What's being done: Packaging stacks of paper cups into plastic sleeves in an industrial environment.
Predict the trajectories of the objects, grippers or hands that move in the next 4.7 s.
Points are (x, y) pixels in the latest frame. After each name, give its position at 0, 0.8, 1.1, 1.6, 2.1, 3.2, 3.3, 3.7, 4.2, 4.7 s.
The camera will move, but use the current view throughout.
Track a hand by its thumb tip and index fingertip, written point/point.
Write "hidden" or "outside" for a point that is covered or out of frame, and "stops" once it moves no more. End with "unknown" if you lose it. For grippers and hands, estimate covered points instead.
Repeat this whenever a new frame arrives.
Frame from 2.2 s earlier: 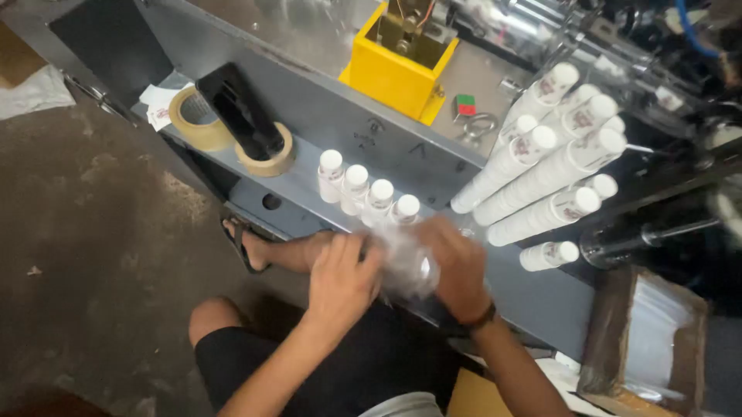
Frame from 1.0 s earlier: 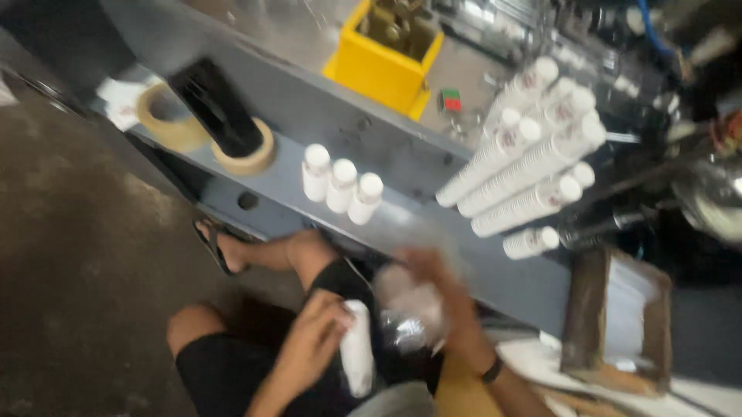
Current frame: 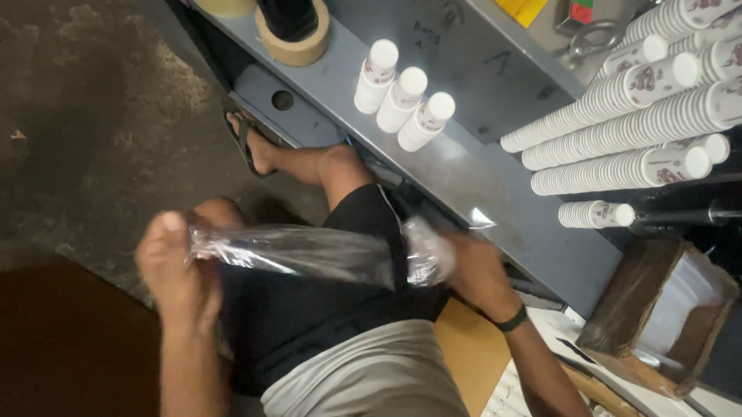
short paper cup stack: (425, 122) (425, 122) (425, 122) (437, 246) (366, 288) hidden hidden hidden hidden hidden
bunch of clear plastic sleeves: (427, 253) (382, 263) (449, 127) (361, 303) (413, 275) (471, 259) (425, 291) (429, 232) (456, 118) (457, 142)
clear plastic sleeve: (290, 253) (369, 225) (427, 118) (434, 244) (369, 280) hidden hidden hidden hidden hidden
clear plastic sleeve: hidden hidden hidden hidden hidden (314, 209) (371, 216) (378, 216) (443, 88) (446, 59)
left hand: (177, 218)/(194, 232) (359, 256)/(367, 251) (420, 150)/(429, 130) (364, 232)/(380, 201) (380, 253)/(391, 233) (305, 217)/(309, 216) (385, 282)/(389, 270) (369, 229)/(372, 227) (411, 124)/(426, 98) (406, 129)/(416, 111)
right hand: (431, 269)/(422, 241) (394, 264)/(398, 256) (480, 114)/(462, 87) (364, 280)/(367, 269) (395, 265)/(387, 238) (460, 271)/(453, 251) (452, 270)/(448, 250) (389, 254)/(394, 236) (471, 90)/(455, 43) (475, 92)/(480, 72)

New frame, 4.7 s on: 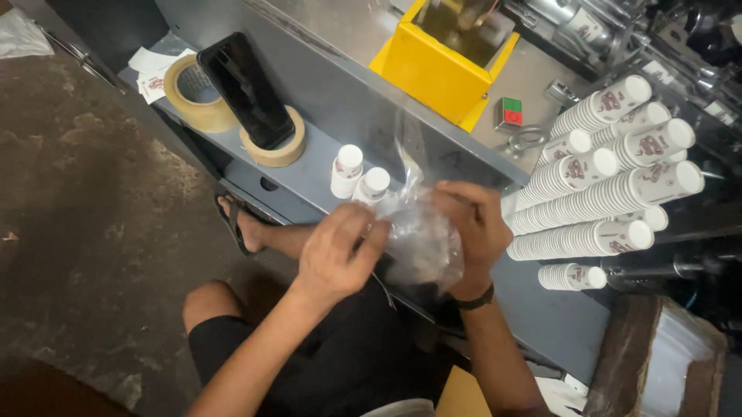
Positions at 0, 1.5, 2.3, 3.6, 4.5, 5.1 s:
bunch of clear plastic sleeves: (423, 246) outside (559, 382) (698, 355) (470, 248) (396, 214)
long paper cup stack: hidden outside (531, 262) outside (517, 187) (428, 154)
right hand: (433, 203)/(434, 190) outside (579, 367)/(601, 319) (605, 287)/(629, 277) (462, 202)/(484, 159) (363, 197)/(369, 162)

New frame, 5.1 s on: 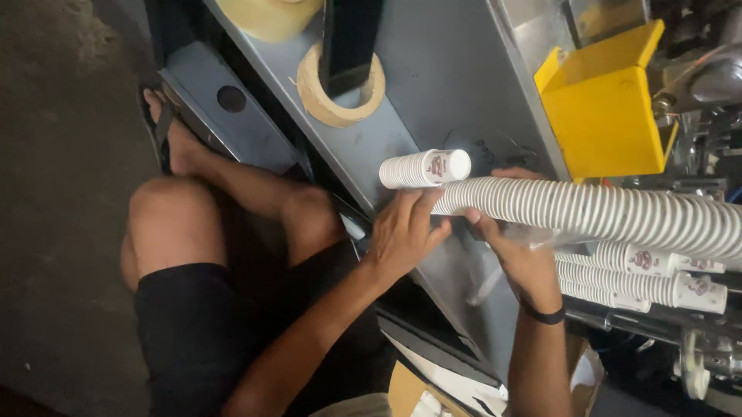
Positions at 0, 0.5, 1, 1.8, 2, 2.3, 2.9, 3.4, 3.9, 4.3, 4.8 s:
bunch of clear plastic sleeves: (516, 257) (560, 315) (583, 317) (592, 345) (558, 314) (603, 356) (665, 347) (626, 399) (606, 386) (635, 416) (608, 402)
long paper cup stack: (586, 211) (617, 254) (650, 276) (616, 310) (513, 286) (568, 309) hidden hidden hidden hidden hidden
medium-tall paper cup stack: (605, 330) (605, 330) (605, 330) (605, 330) (605, 330) (605, 330) (626, 325) (564, 338) (605, 348) (659, 387) (570, 353)
left hand: (447, 222)/(438, 192) (464, 247)/(454, 220) (469, 252)/(454, 224) (488, 297)/(470, 267) (479, 297)/(478, 273) (473, 293)/(469, 268) (479, 324)/(476, 306) (481, 320)/(481, 297) (495, 319)/(500, 300) (500, 332)/(497, 311) (500, 339)/(505, 320)
right hand: (474, 214)/(503, 178) (573, 267)/(599, 221) (541, 272)/(578, 235) (534, 311)/(570, 275) (495, 302)/(525, 269) (524, 307)/(565, 285) (622, 327)/(626, 334) (558, 354)/(598, 332) (547, 341)/(585, 320) (569, 362)/(603, 342) (547, 357)/(574, 340)

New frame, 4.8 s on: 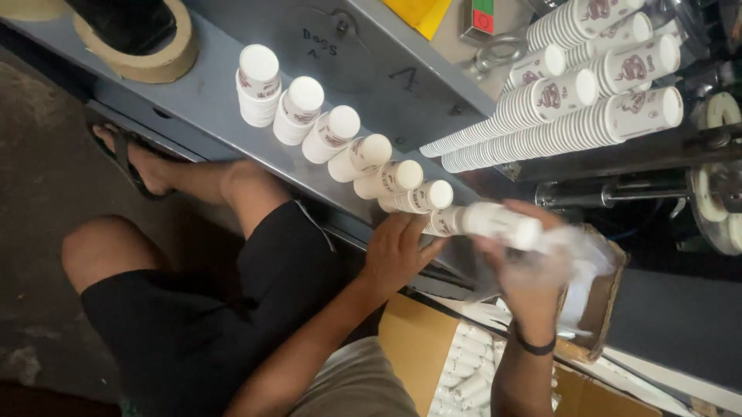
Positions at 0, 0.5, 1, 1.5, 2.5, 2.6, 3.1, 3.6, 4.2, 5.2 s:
bunch of clear plastic sleeves: (551, 261) (491, 259) (345, 319) (356, 316) (417, 296) (380, 348) (413, 311) (443, 301) (340, 323) (363, 299)
clear plastic sleeve: hidden hidden (315, 312) (274, 260) (427, 252) (400, 277) (348, 309) (436, 343) hidden hidden
clear plastic sleeve: hidden hidden hidden hidden hidden hidden hidden hidden (309, 310) (327, 265)
medium-tall paper cup stack: (496, 224) (490, 206) stops
short paper cup stack: (442, 222) (451, 222) (451, 222) (451, 222) (457, 255) (429, 280) (365, 333) (456, 350) hidden hidden
left hand: (440, 238)/(424, 216) (432, 286)/(415, 236) (308, 310)/(286, 320) (315, 339)/(302, 338) (390, 290)/(410, 268) (372, 305)/(380, 279) (348, 312)/(350, 275) (295, 279)/(316, 269) (302, 318)/(304, 320) (359, 291)/(365, 277)
right hand: (475, 237)/(501, 208) (479, 254)/(519, 225) (351, 341)/(350, 313) (328, 308)/(320, 296) (432, 296)/(437, 267) (407, 323)/(403, 299) (404, 300)/(369, 281) (456, 322)/(453, 266) (355, 338)/(351, 295) (372, 294)/(369, 280)

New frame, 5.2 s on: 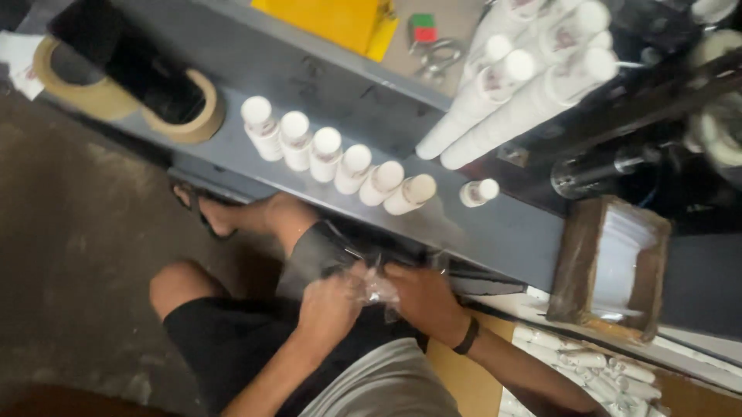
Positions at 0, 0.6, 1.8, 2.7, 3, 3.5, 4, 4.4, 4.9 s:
bunch of clear plastic sleeves: (380, 292) (401, 295) (423, 301) (391, 304) (385, 271) hidden hidden hidden hidden
clear plastic sleeve: (342, 264) (393, 251) hidden hidden hidden hidden hidden hidden hidden
clear plastic sleeve: hidden hidden (325, 292) (307, 269) (314, 265) (369, 166) (386, 276) (330, 310) hidden
clear plastic sleeve: hidden hidden hidden hidden hidden hidden (363, 240) (373, 320) (380, 300)
short paper cup stack: (380, 183) (380, 183) (380, 183) (380, 183) (380, 183) (380, 183) (392, 276) (329, 317) hidden
short paper cup stack: (410, 195) (395, 245) hidden hidden hidden hidden hidden hidden hidden
left hand: (372, 283)/(377, 270) (372, 286)/(382, 257) (268, 284)/(284, 291) (321, 301)/(315, 301) (331, 292)/(338, 291) (367, 225)/(376, 207) (349, 282)/(341, 267) (343, 296)/(339, 268) (352, 312)/(373, 293)
right hand: (388, 287)/(383, 273) (399, 296)/(398, 278) (415, 301)/(392, 273) (341, 319)/(347, 310) (344, 308)/(341, 301) (415, 190)/(402, 173) (317, 349)/(314, 334) (334, 325)/(342, 288) (377, 320)/(375, 263)

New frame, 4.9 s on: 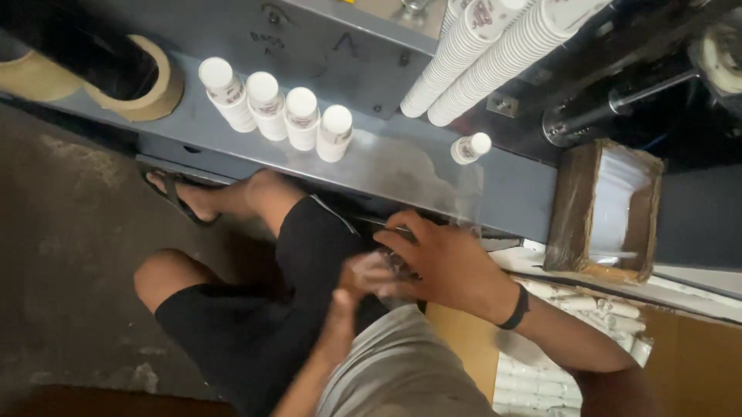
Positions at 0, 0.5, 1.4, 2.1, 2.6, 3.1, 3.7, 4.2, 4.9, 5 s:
clear plastic sleeve: (388, 276) (347, 237) (287, 111) (403, 257) (347, 301) hidden hidden hidden hidden hidden
short paper cup stack: (334, 132) (334, 132) (334, 132) (402, 257) (346, 308) hidden hidden hidden hidden hidden
medium paper cup stack: hidden hidden hidden hidden hidden outside (423, 204) (515, 165) hidden hidden
tall paper cup stack: (510, 58) (510, 58) (510, 58) (510, 58) (510, 58) (510, 58) (510, 58) (510, 58) (663, 63) (637, 101)
left hand: (359, 289)/(379, 270) (322, 271)/(335, 283) (341, 178)/(344, 155) (346, 268)/(339, 249) (349, 260)/(354, 247) (422, 249)/(422, 233) (328, 206)/(328, 153) (394, 228)/(405, 214) (445, 219)/(434, 192) (444, 206)/(419, 163)
right hand: (386, 296)/(382, 239) (384, 258)/(393, 239) (369, 139)/(363, 127) (303, 310)/(309, 293) (375, 279)/(377, 245) outside (473, 239)/(497, 171) (485, 179)/(501, 162) (583, 78)/(621, 50) (562, 102)/(613, 58)

